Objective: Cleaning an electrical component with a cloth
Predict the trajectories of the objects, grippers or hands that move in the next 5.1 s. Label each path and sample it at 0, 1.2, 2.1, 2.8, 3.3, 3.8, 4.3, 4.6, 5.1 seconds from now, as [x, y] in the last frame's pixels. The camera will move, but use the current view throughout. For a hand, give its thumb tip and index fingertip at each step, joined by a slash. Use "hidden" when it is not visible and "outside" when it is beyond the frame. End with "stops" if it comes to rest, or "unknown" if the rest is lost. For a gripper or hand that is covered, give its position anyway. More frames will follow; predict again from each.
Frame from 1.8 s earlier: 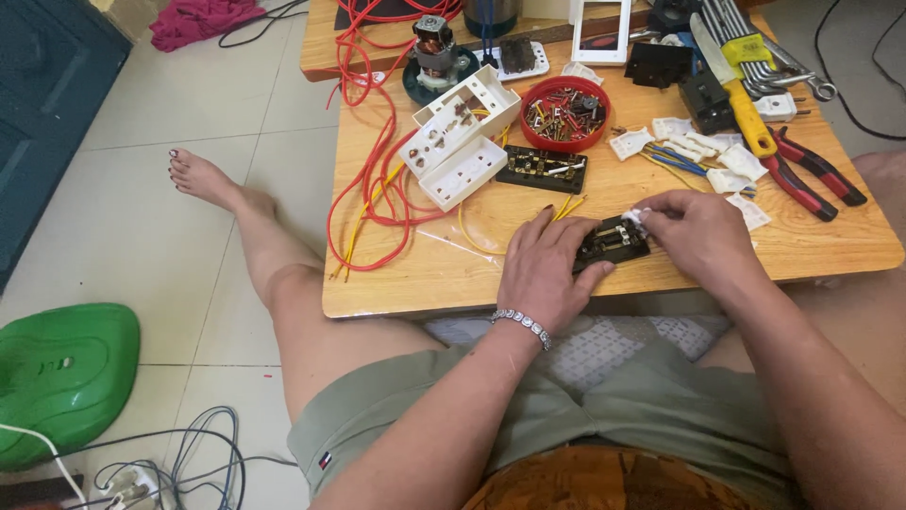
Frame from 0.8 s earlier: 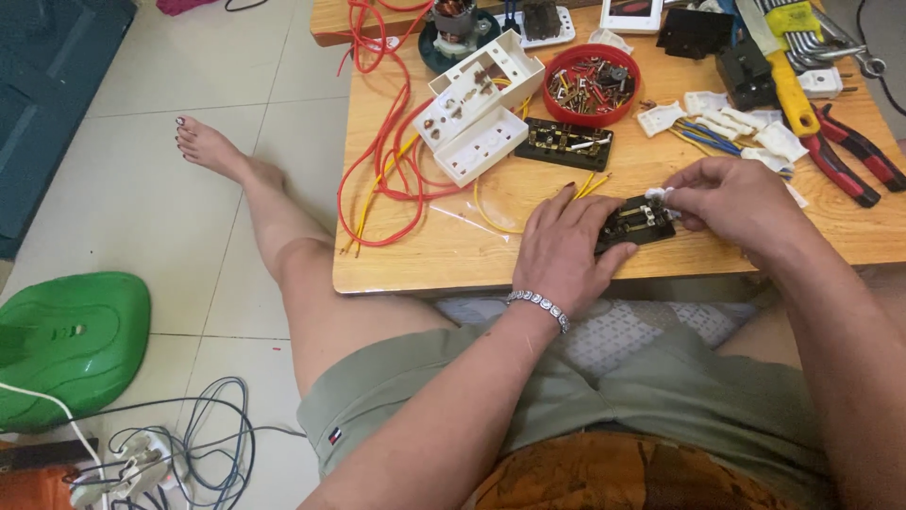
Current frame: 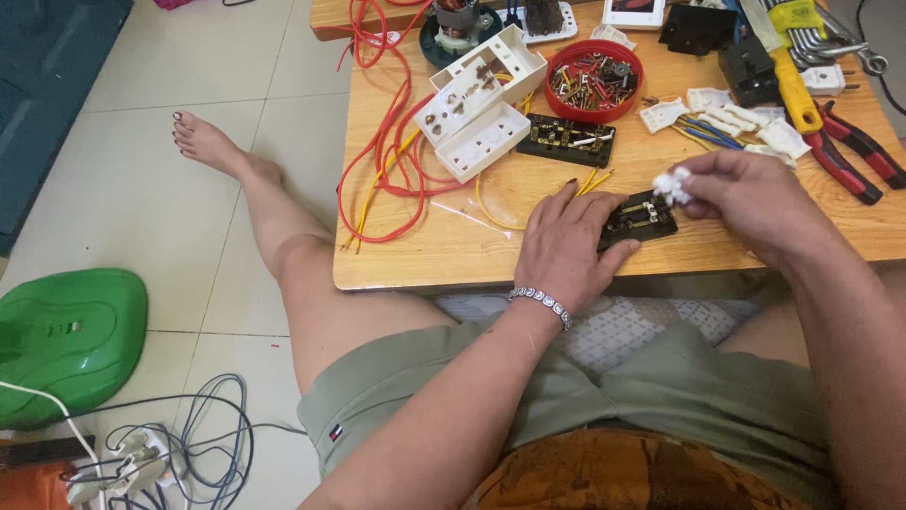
small white cloth: [671, 186] [666, 197] [665, 200] [680, 227] [682, 228] [665, 228] [671, 225] [663, 232] [642, 239]
right hand: [691, 184]/[678, 175] [683, 207]/[669, 191] [677, 206]/[673, 202] [686, 228]/[683, 222] [691, 229]/[690, 224] [670, 239]/[673, 223] [671, 236]/[685, 216] [670, 231]/[678, 223] [650, 239]/[650, 225]

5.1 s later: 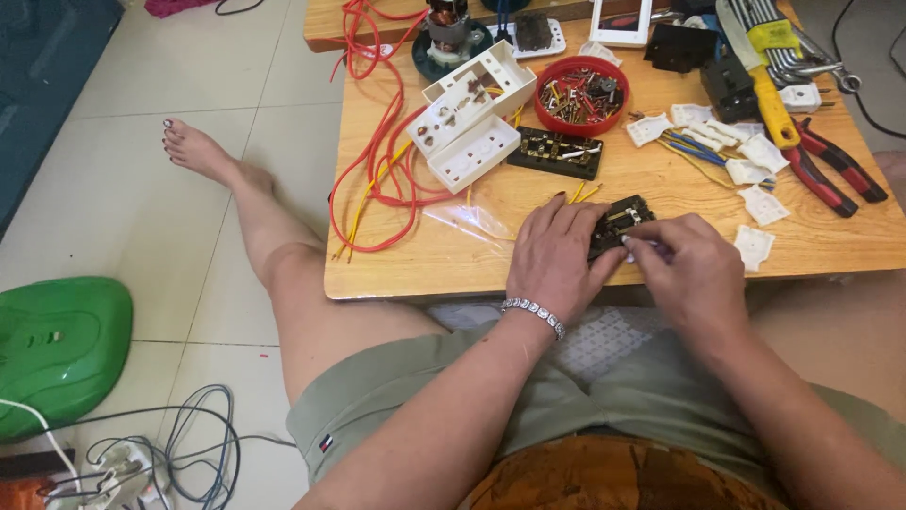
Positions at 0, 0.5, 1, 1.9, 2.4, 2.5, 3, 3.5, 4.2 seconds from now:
small white cloth: [628, 246] [674, 208] [641, 197] [629, 237] [636, 215] [629, 222] [609, 183] [598, 195] [579, 202]
left hand: [620, 250]/[600, 206] [619, 261]/[595, 200] [606, 259]/[582, 211] [589, 256]/[562, 212] stops
right hand: [636, 247]/[636, 233] [688, 205]/[676, 193] [649, 204]/[647, 195] [631, 245]/[633, 233] [640, 219]/[644, 208] [635, 231]/[636, 218] [619, 182]/[614, 174] [613, 193]/[605, 192] [586, 206]/[582, 195]

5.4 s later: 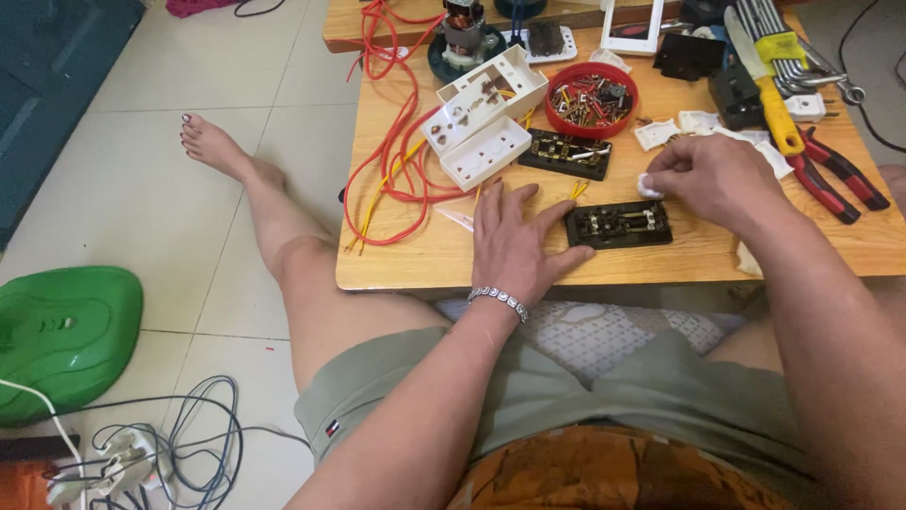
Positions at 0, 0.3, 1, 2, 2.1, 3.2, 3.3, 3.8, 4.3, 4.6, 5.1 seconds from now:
small white cloth: [648, 184] [598, 204] [654, 163] [659, 186] [660, 179] [656, 177] [654, 187] [655, 180] [661, 203] [661, 200] [665, 217]
black socket base with metal contacts: [619, 225] [622, 227] [615, 221] [639, 203] stops
left hand: [588, 253]/[569, 203] [590, 252]/[571, 205] [590, 252]/[562, 207] [634, 254]/[625, 189] [634, 251]/[625, 187] [638, 253]/[625, 184] [638, 253]/[626, 185] [636, 252]/[625, 184] [635, 251]/[625, 187] [639, 250]/[625, 184] [644, 257]/[629, 180]
right hand: [647, 185]/[659, 183] [602, 202]/[606, 198] [656, 163]/[661, 157] [668, 191]/[665, 185] [669, 179]/[664, 174] [666, 187]/[667, 178] [668, 198]/[665, 189] [666, 185]/[667, 176] [671, 210]/[672, 203] [671, 209]/[670, 201] [678, 224]/[677, 215]

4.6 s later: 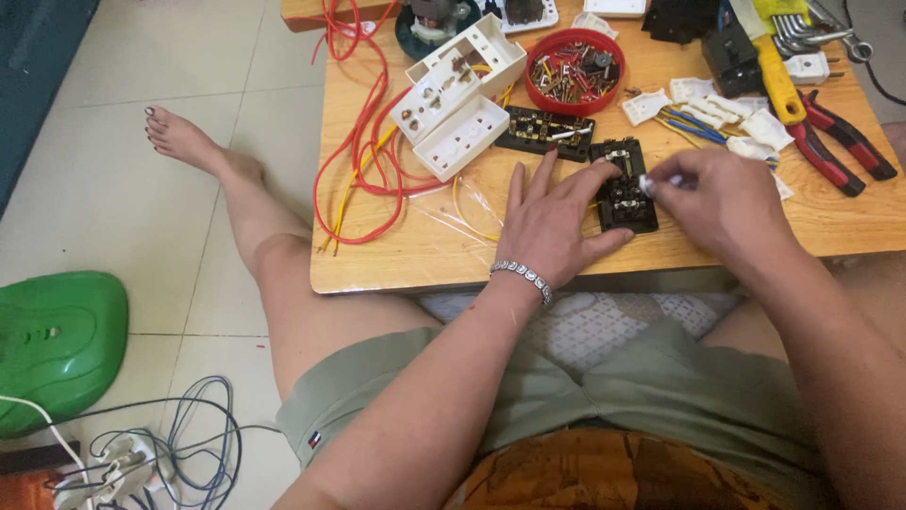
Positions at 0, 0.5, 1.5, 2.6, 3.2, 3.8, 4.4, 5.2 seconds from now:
small white cloth: [648, 183] [653, 201] [668, 211] [629, 222] [618, 194] [755, 75] [766, 62] [690, 195]
black socket base with metal contacts: [623, 187] [623, 187] [602, 212] [545, 182] [508, 175] stops
black plastic switch housing: [732, 64] [732, 64] [732, 64] [732, 64] [732, 64] [732, 64] [724, 52] [637, 217]
left hand: [626, 237]/[610, 168] [632, 245]/[614, 164] [614, 237]/[604, 181] [557, 211]/[542, 164] [582, 206]/[588, 166] [628, 206]/[631, 177] [642, 219]/[633, 187] [617, 239]/[611, 192]
right hand: [659, 192]/[658, 183] [666, 208]/[665, 198] [672, 217]/[681, 211] [635, 226]/[642, 224] [625, 196]/[629, 196] [717, 73]/[759, 61] [731, 58]/[769, 39] [698, 211]/[672, 177]

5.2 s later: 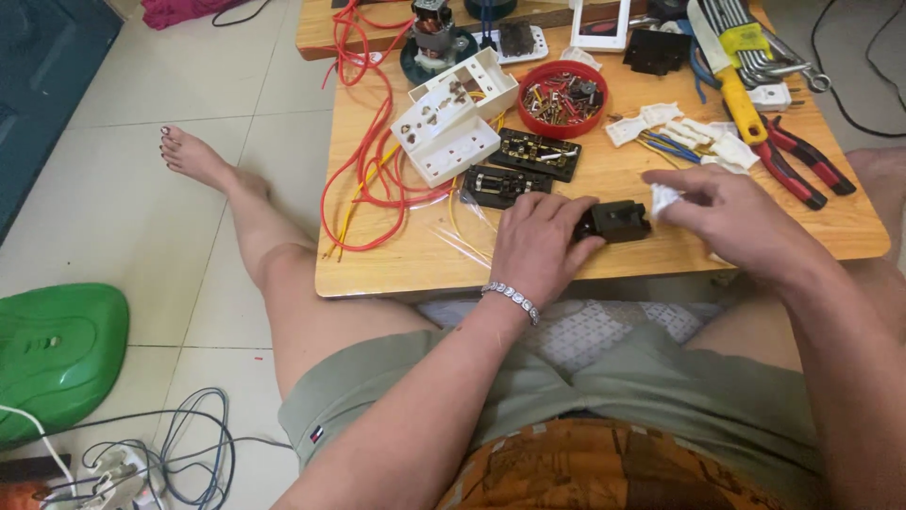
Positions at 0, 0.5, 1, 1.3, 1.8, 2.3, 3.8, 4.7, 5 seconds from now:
small white cloth: [662, 200] [632, 197] [643, 207] [646, 190] [595, 199] [594, 202] [631, 214] [620, 191] [618, 184]
right hand: [670, 214]/[646, 183] [642, 200]/[645, 191] [653, 207]/[652, 196] [656, 186]/[655, 183] [607, 199]/[599, 195] [606, 201]/[604, 193] [641, 219]/[648, 216] [635, 193]/[623, 186] [632, 188]/[632, 183]

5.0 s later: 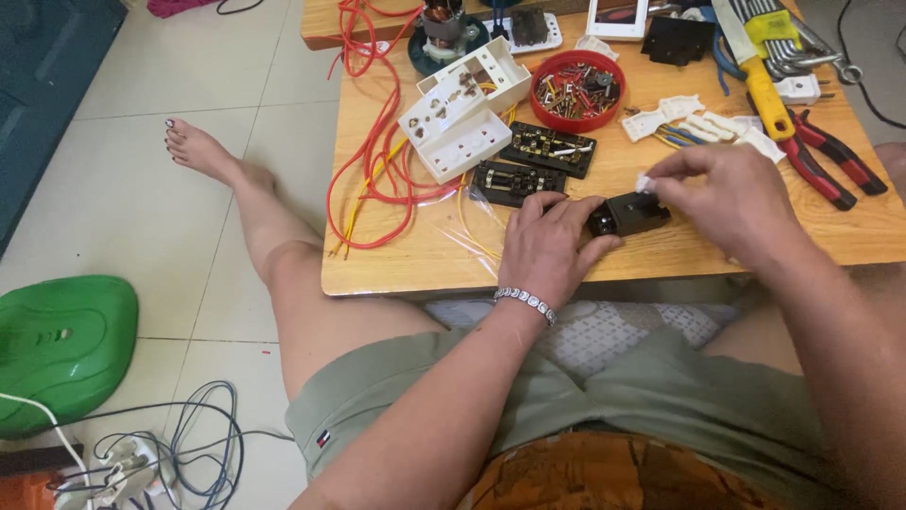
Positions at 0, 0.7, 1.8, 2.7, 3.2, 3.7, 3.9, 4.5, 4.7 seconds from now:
small white cloth: [644, 184] [605, 198] [643, 197] [635, 204] [634, 203] [630, 199] [611, 207] [652, 190] [641, 208]
black plastic switch housing: [628, 215] [608, 220] [625, 221] [621, 220] [620, 219] [619, 220] [610, 227] [631, 218] [626, 218]
left hand: [613, 242]/[596, 200] [614, 243]/[595, 204] [634, 251]/[602, 204] [627, 248]/[606, 203] stops
right hand: [658, 188]/[658, 183] [614, 191]/[617, 189] [655, 203]/[652, 177] [652, 210]/[639, 198] [644, 204]/[649, 196] [640, 198]/[647, 194] [623, 205]/[627, 202] [657, 187]/[663, 183] [653, 210]/[658, 201]

